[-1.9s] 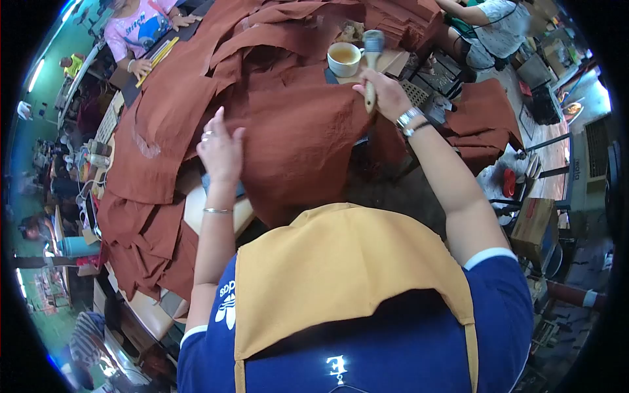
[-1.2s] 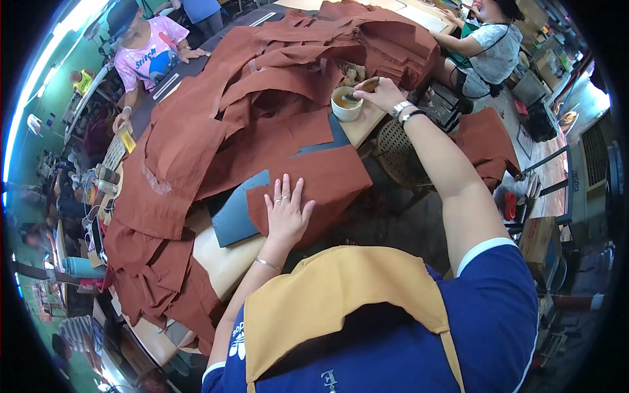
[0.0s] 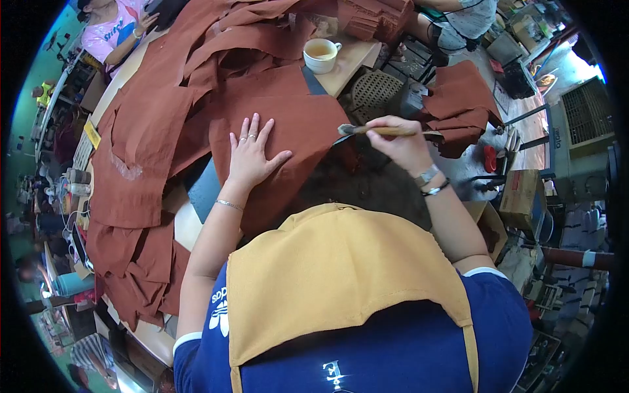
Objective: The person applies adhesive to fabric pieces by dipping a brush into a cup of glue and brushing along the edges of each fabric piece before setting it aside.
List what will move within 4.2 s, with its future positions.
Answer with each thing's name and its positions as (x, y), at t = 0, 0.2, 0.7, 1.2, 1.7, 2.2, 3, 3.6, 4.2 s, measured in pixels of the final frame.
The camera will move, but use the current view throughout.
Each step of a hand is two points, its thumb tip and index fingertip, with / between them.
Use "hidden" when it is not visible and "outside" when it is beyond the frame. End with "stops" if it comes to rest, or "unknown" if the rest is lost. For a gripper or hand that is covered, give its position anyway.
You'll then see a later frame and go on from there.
wooden-handled glue brush: (375, 130) (367, 139) (378, 129) (358, 140) (354, 145) (351, 147) (350, 145) (339, 33) (413, 64)
rust-brown fabric piece: (278, 142) (277, 142) (282, 142) (289, 135) (287, 127) (276, 137) (262, 143) (260, 132) (260, 135)
left hand: (288, 154)/(269, 120) (288, 155)/(269, 121) (293, 143)/(280, 107) (300, 127)/(301, 90) (282, 157)/(277, 127) (262, 157)/(259, 124) (259, 154)/(251, 127) (247, 176)/(233, 146) (248, 175)/(237, 140)
right hand: (370, 135)/(370, 127) (367, 143)/(367, 137) (370, 134)/(370, 126) (357, 146)/(355, 139) (352, 152)/(349, 143) (350, 155)/(348, 148) (349, 151)/(347, 145) (326, 35)/(334, 37) (411, 61)/(408, 57)

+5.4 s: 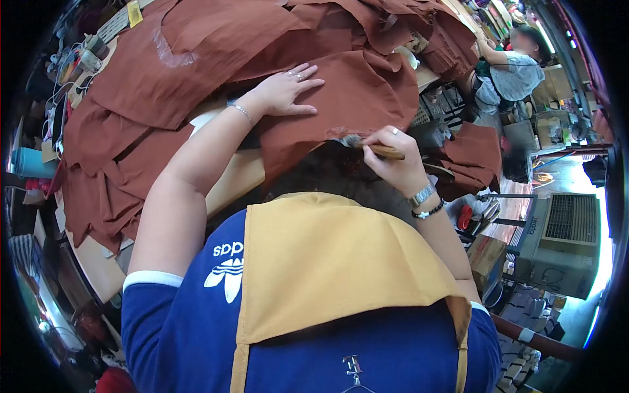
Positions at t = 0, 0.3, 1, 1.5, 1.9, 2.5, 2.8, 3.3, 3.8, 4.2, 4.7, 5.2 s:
wooden-handled glue brush: (374, 147) (366, 148) (358, 153) (476, 176) (486, 197) (467, 141) (454, 95) (449, 96) (457, 105) (457, 103) (451, 107) (460, 132)
rust-brown fabric piece: (339, 103) (340, 105) (340, 100) (365, 76) outside outside stops
rust-brown fabric piece: hidden hidden hidden hidden hidden (151, 159) (151, 159) (149, 156) (130, 140) (263, 119) (268, 119) (294, 117)
left hand: (313, 112)/(320, 80) (316, 108)/(326, 78) (320, 91)/(321, 61) (381, 25)/(371, 23) unknown
right hand: (367, 150)/(369, 144) (363, 150)/(362, 143) (355, 160)/(353, 153) (472, 174)/(472, 173) (485, 195)/(485, 193) (469, 139)/(465, 135) (452, 96)/(445, 88) (443, 94)/(438, 90) (447, 104)/(445, 103) (446, 102)/(446, 101) (437, 106)/(439, 103) (449, 130)/(450, 126)

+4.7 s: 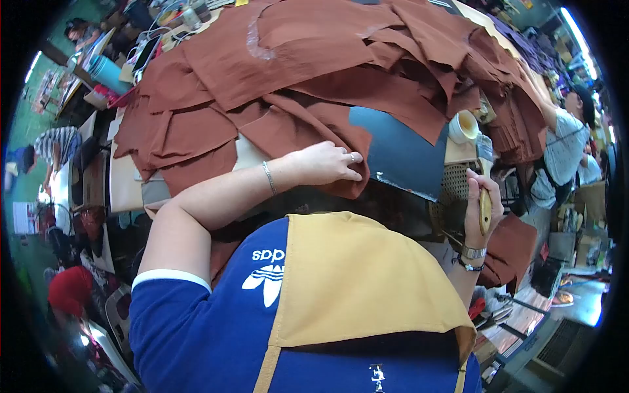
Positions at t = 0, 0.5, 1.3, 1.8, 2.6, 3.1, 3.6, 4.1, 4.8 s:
wooden-handled glue brush: (485, 185) (487, 214) (565, 249) (467, 123) (445, 192) (479, 218) (498, 161) (429, 95) (479, 127)
rust-brown fabric piece: (310, 133) (332, 140) (510, 218) (427, 171) (289, 123) (394, 140) (440, 158) (400, 156) (395, 148)
left hand: (338, 174)/(356, 176) (355, 175)/(364, 163) (477, 230)/(477, 215) (319, 141)/(324, 122) (222, 97)/(227, 68) (289, 57)/(297, 32) (288, 98)/(298, 83) (371, 175)/(382, 149) (374, 170)/(380, 134)
right hand: (471, 179)/(475, 177) (476, 207)/(479, 205) (557, 228)/(564, 238) (443, 124)/(456, 119) (432, 203)/(433, 201) (450, 212)/(470, 216) (474, 150)/(493, 154) (408, 102)/(421, 97) (469, 124)/(477, 127)

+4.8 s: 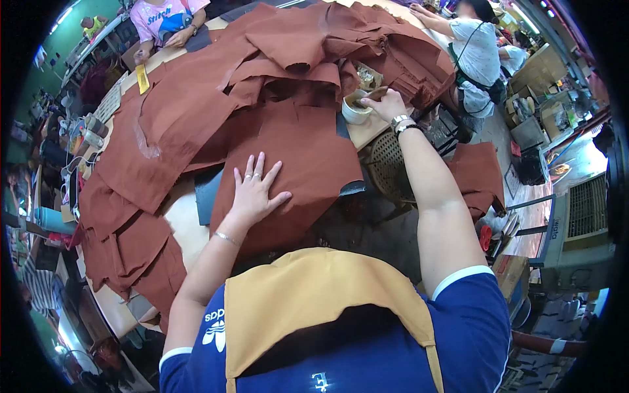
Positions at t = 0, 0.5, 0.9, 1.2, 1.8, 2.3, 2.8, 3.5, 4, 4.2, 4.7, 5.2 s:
wooden-handled glue brush: (371, 96) (383, 127) (404, 191) (382, 203) (374, 196) (380, 196) (365, 203) (340, 207) (348, 211) (317, 217) (311, 215) (388, 147)
rust-brown fabric piece: (290, 172) (290, 175) (293, 174) (296, 174) (299, 175) (305, 175) (313, 161) (297, 177) (290, 173) (289, 171) (289, 167) (295, 167)
right hand: (359, 100)/(370, 97) (378, 129)/(378, 121) (398, 191)/(400, 184) (378, 204)/(380, 199) (369, 200)/(371, 194) (375, 199)/(375, 192) (360, 207)/(359, 198) (336, 210)/(337, 202) (341, 212)/(341, 205) (316, 220)/(315, 212) (307, 219)/(306, 210) (379, 147)/(380, 144)

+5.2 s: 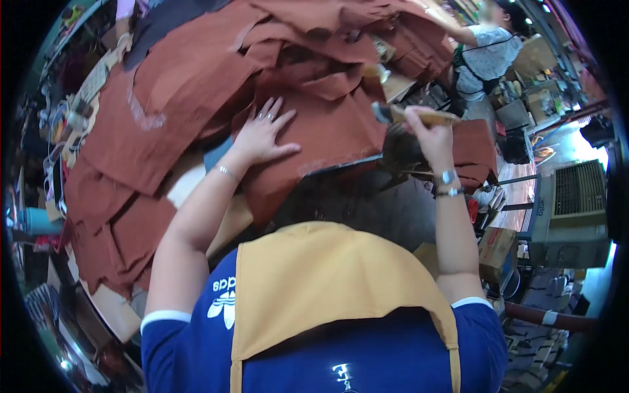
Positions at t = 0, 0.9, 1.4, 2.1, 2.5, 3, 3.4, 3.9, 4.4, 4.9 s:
wooden-handled glue brush: (415, 115) (408, 81) (382, 153) (322, 188) (323, 189) (338, 156) (470, 167) (476, 172) (454, 146) (454, 97)
rust-brown fabric piece: (314, 133) (318, 131) (309, 131) (307, 129) (310, 129) (313, 126) (335, 119) outside (310, 11) (306, 22)
left hand: (296, 150)/(293, 110) (288, 157)/(282, 121) (293, 154)/(289, 119) (298, 144)/(298, 111) (297, 141)/(299, 108) (282, 125)/(260, 110) (282, 79)/(279, 85) unknown
right hand: (407, 114)/(406, 111) (403, 83)/(404, 80) (379, 156)/(378, 147) (322, 191)/(318, 184) (322, 194)/(318, 189) (334, 165)/(335, 162) (478, 170)/(473, 164) (483, 175)/(479, 169) (463, 148)/(458, 141) (454, 92)/(444, 85)

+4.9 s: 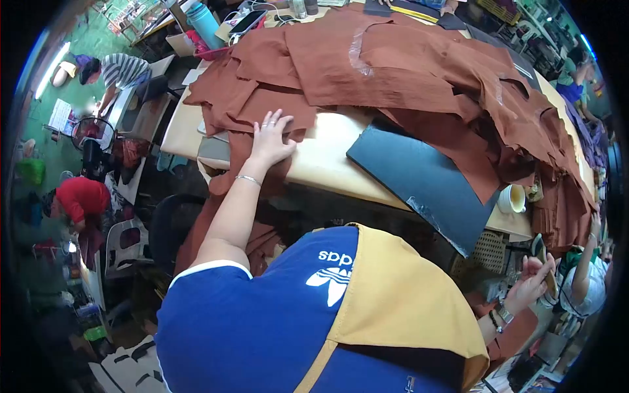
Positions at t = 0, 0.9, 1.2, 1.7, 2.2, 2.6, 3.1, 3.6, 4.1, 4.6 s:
wooden-handled glue brush: (545, 267) (546, 220) (530, 268) (520, 372) (499, 370) (510, 298) (508, 283) (530, 262) (523, 202) (522, 233)
rust-brown fabric piece: (278, 110) (536, 175) (553, 230) (518, 277) (474, 307) (472, 230) (470, 237) (460, 208) (460, 195) (455, 198)
left hand: (292, 142)/(289, 118) (551, 165)/(554, 154) (610, 207)/(609, 200) (544, 233)/(545, 232) (437, 261)/(448, 256) (419, 150)/(422, 143) (364, 151)/(376, 133) (436, 206)/(448, 177) (430, 206)/(441, 172) (426, 210)/(444, 173)
right hand: (549, 263)/(548, 252) (487, 224)/(534, 217) (508, 231)/(540, 237) (530, 341)/(529, 348) (507, 356)/(509, 361) (501, 284)/(511, 292) (494, 275)/(502, 282) (527, 256)/(530, 254) (520, 200)/(523, 200) (516, 232)/(519, 229)

